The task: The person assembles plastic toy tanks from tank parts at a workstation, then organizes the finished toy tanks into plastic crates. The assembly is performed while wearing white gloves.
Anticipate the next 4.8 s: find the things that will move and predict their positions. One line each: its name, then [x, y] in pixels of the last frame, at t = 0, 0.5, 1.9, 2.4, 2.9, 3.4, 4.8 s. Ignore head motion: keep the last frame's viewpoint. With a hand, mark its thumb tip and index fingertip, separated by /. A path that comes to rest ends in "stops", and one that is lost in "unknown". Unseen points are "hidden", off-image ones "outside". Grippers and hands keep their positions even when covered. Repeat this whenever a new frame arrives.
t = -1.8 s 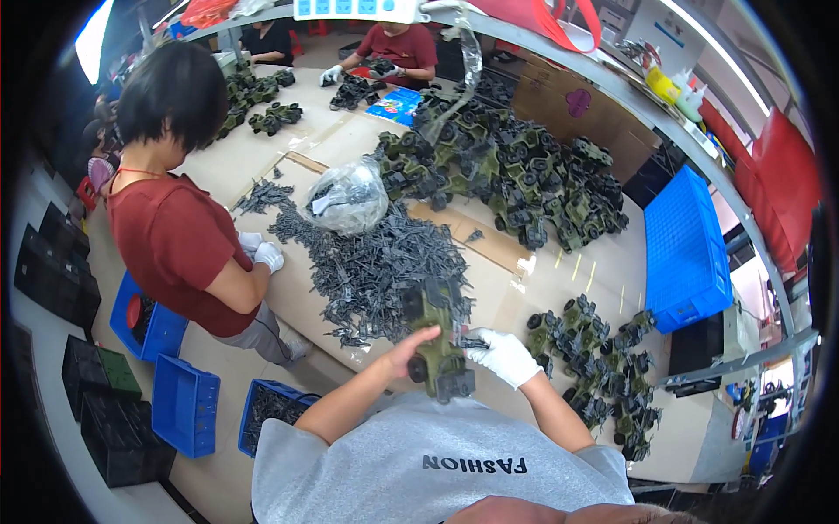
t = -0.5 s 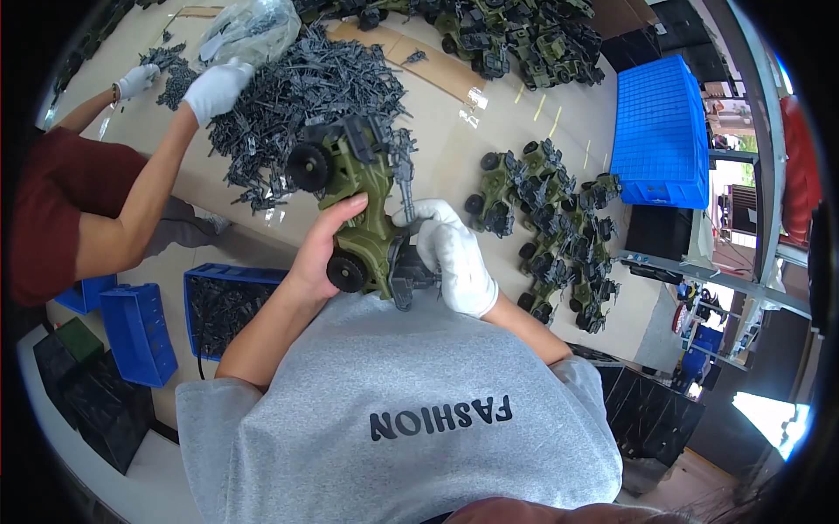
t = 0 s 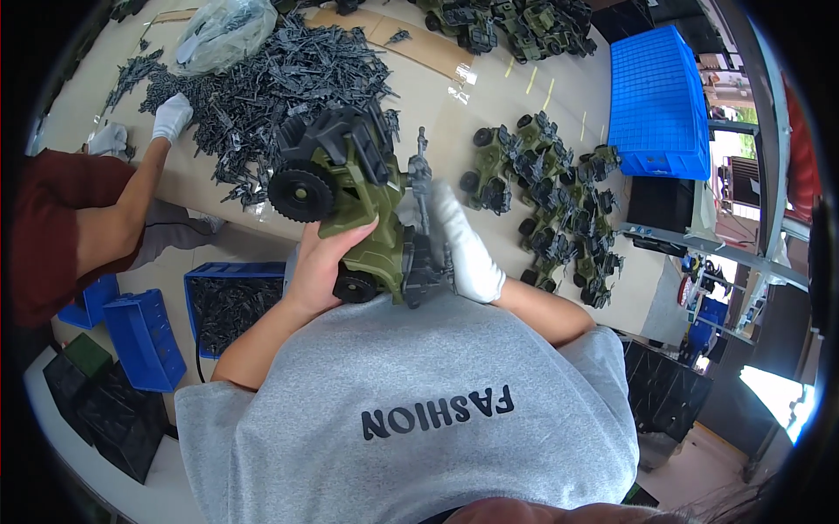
green toy military vehicle: [357, 210] [360, 207] [516, 151] stops
green toy military vehicle: hidden hidden [507, 72] [299, 199] [293, 176] [333, 173] [380, 214]
gray plastic toy gun: hidden hidden hidden [396, 113] [432, 163] [427, 198] [442, 210]
left hand: [359, 231]/[370, 207] [361, 227]/[371, 209] [399, 139]/[419, 158] [282, 186]/[324, 185] [277, 173]/[300, 161] [329, 169]/[349, 164] [391, 254]/[392, 218]
right hand: [443, 196]/[414, 192] [437, 207]/[405, 200] [518, 95]/[528, 81] [413, 135]/[401, 120] [438, 126]/[414, 157] [448, 161]/[398, 195] [451, 214]/[426, 194]

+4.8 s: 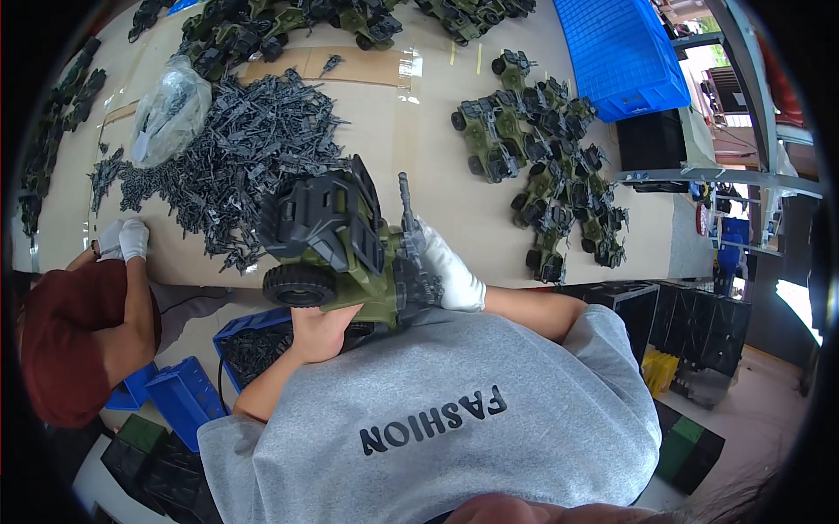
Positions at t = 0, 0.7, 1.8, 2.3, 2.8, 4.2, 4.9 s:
green toy military vehicle: [347, 255] [463, 192] [481, 198] [481, 198] [481, 198] [481, 198] hidden
green toy military vehicle: hidden hidden [284, 201] [256, 246] [309, 226] [404, 176] [468, 170]
gray plastic toy gun: hidden hidden hidden [375, 176] [397, 223] [411, 203] hidden
left hand: [363, 294]/[354, 261] [472, 209]/[465, 195] [283, 215]/[297, 201] [261, 243]/[273, 230] [308, 222]/[326, 209] [400, 182]/[389, 179] [349, 188]/[350, 180]
right hand: [417, 233]/[393, 217] [506, 183]/[500, 186] [373, 179]/[372, 171] [366, 163]/[364, 177] [400, 198]/[370, 227] [437, 205]/[442, 186] [379, 39]/[409, 36]

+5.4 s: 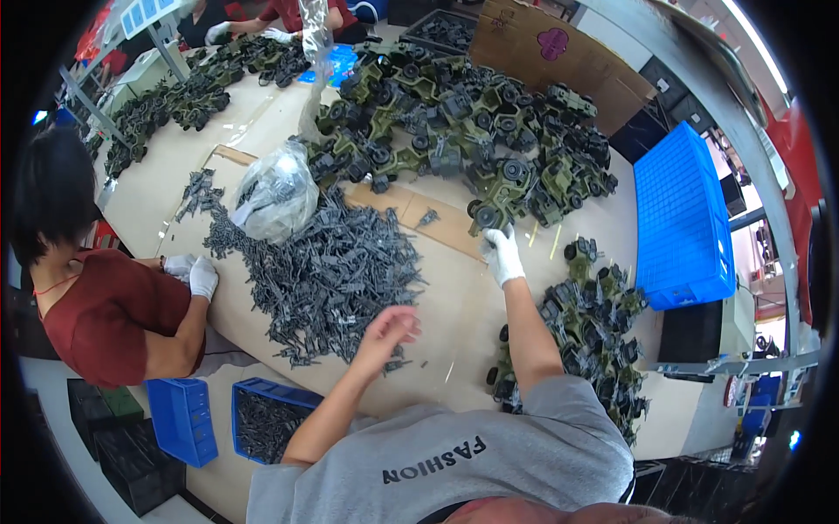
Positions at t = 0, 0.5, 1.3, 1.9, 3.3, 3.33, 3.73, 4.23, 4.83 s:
green toy military vehicle: [499, 196] [326, 372] [407, 384] [387, 390] [395, 405] [394, 406] [432, 368] [504, 344] [495, 354]
gray plastic toy gun: hidden hidden [447, 357] [457, 426] [444, 379] [444, 380] [466, 346] hidden hidden
left hand: [411, 322]/[417, 310] [315, 367]/[331, 366] [398, 365]/[429, 353] [384, 365]/[403, 374] [403, 407]/[409, 385] [402, 408]/[408, 386] [438, 364]/[439, 352] [494, 363]/[478, 326] [427, 316]/[437, 308]
right hand: [486, 232]/[495, 220] [431, 289]/[437, 284] [470, 339]/[448, 343] [458, 387]/[427, 388] [463, 394]/[433, 389] [462, 396]/[434, 390] [467, 378]/[459, 361] [509, 281]/[531, 262] [505, 271]/[494, 281]

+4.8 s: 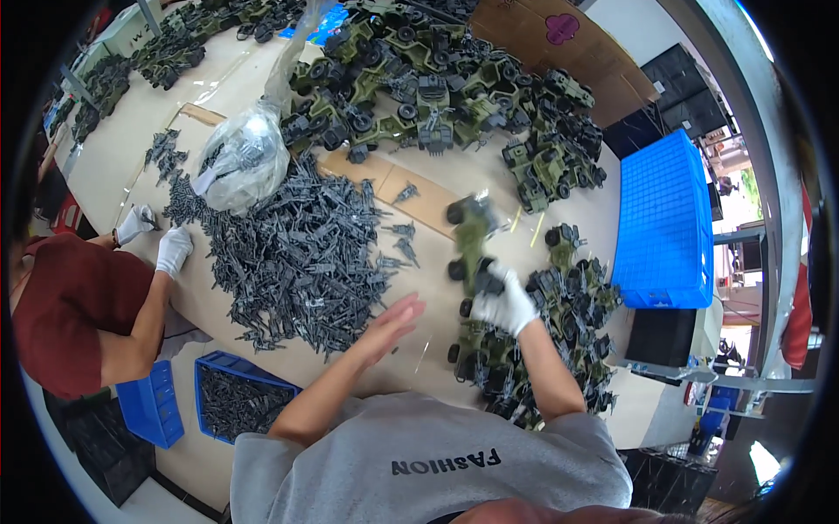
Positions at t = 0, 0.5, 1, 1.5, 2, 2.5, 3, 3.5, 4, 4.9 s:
green toy military vehicle: [475, 246] [309, 352] [334, 371] [347, 413] [330, 425] [318, 473] [352, 466] [343, 443] [323, 423] [336, 437]
gray plastic toy gun: [405, 246] [402, 241] [416, 394] [415, 441] [407, 458] [420, 431] [414, 421] [421, 422] [400, 465] [412, 453]
left hand: [403, 309]/[413, 298] [289, 329]/[324, 316] [318, 337]/[345, 333] [344, 374]/[362, 368] [329, 380]/[350, 372] [293, 422]/[368, 398] [344, 442]/[389, 398] [331, 400]/[370, 389] [312, 368]/[342, 370] [345, 406]/[361, 392]
right hand: [490, 266]/[476, 274] [413, 260]/[405, 251] [424, 341]/[397, 376] [432, 395]/[384, 395] [416, 403]/[368, 409] [439, 366]/[420, 407] [431, 351]/[418, 387] [450, 358]/[429, 402] [406, 409]/[374, 415] [423, 398]/[377, 403]

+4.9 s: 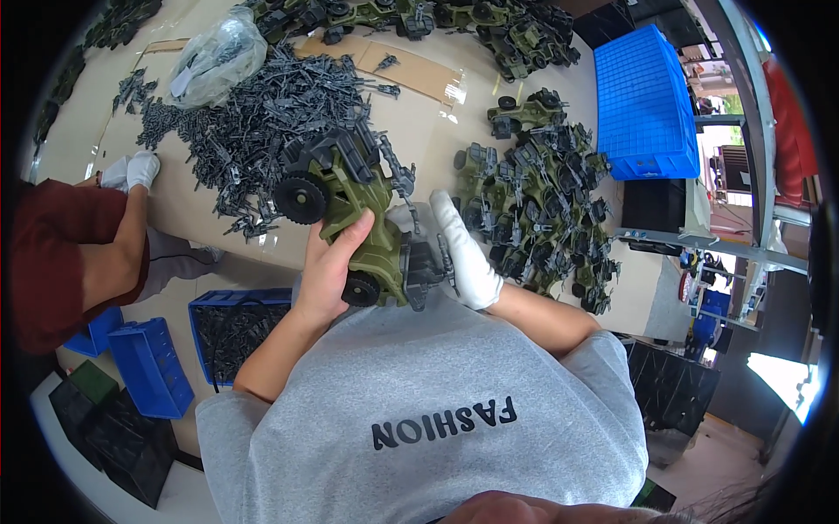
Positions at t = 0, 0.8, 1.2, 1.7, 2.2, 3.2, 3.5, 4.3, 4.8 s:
green toy military vehicle: [357, 220] [439, 195] [470, 195] stops
green toy military vehicle: [524, 115] [524, 115] [530, 106] [370, 190] [328, 165] [390, 207] [396, 220] [430, 178] [443, 166]
gray plastic toy gun: hidden hidden hidden [407, 86] [430, 136] [471, 251] [468, 268] hidden hidden
left hand: [359, 208]/[374, 199] [434, 201]/[420, 188] [468, 203]/[444, 178] [356, 168]/[376, 174] [316, 142]/[330, 142] [383, 195]/[391, 191] [402, 224]/[400, 208] [426, 176]/[415, 156] [391, 160]/[390, 156]
right hand: [445, 193]/[392, 218] [492, 184]/[493, 171] [508, 119]/[522, 96] [413, 136]/[404, 126] [430, 121]/[412, 140] [463, 214]/[425, 214] [458, 218]/[426, 220] [549, 131]/[555, 131] [573, 115]/[579, 114]

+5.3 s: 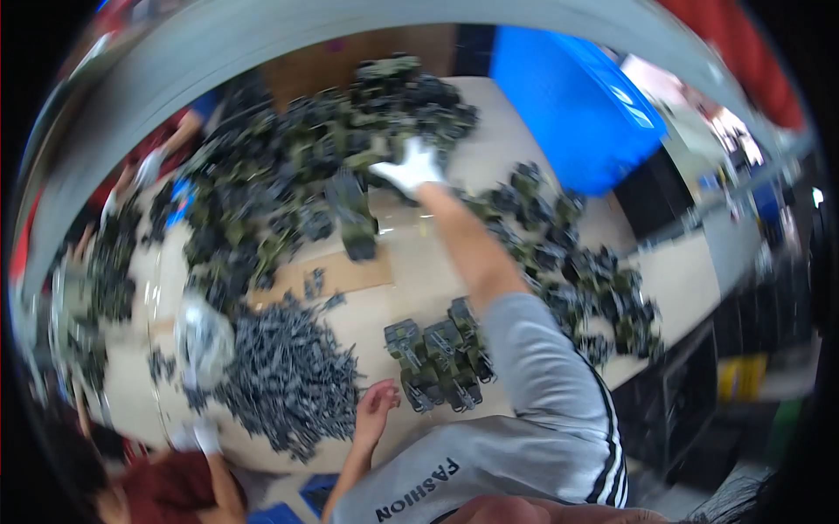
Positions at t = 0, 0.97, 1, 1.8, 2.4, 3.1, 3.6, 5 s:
green toy military vehicle: hidden [331, 418] [334, 419] [300, 486] [298, 448] [331, 461] [334, 465] [498, 318]
green toy military vehicle: [354, 212] [356, 332] stops
gray plastic toy gun: hidden hidden hidden hidden [333, 430] [399, 476] [379, 485] hidden
left hand: [390, 394]/[391, 385] [303, 425]/[303, 406] [312, 428]/[309, 410] [284, 482]/[301, 471] [283, 448]/[302, 441] [313, 458]/[325, 446] [324, 465]/[326, 449] [448, 399]/[454, 378]
right hand: [381, 169]/[417, 139] [386, 442]/[375, 405] [377, 442]/[368, 404] [357, 402]/[363, 389] [341, 439]/[332, 422] [367, 445]/[390, 468] [357, 469]/[363, 470] [490, 328]/[501, 303]

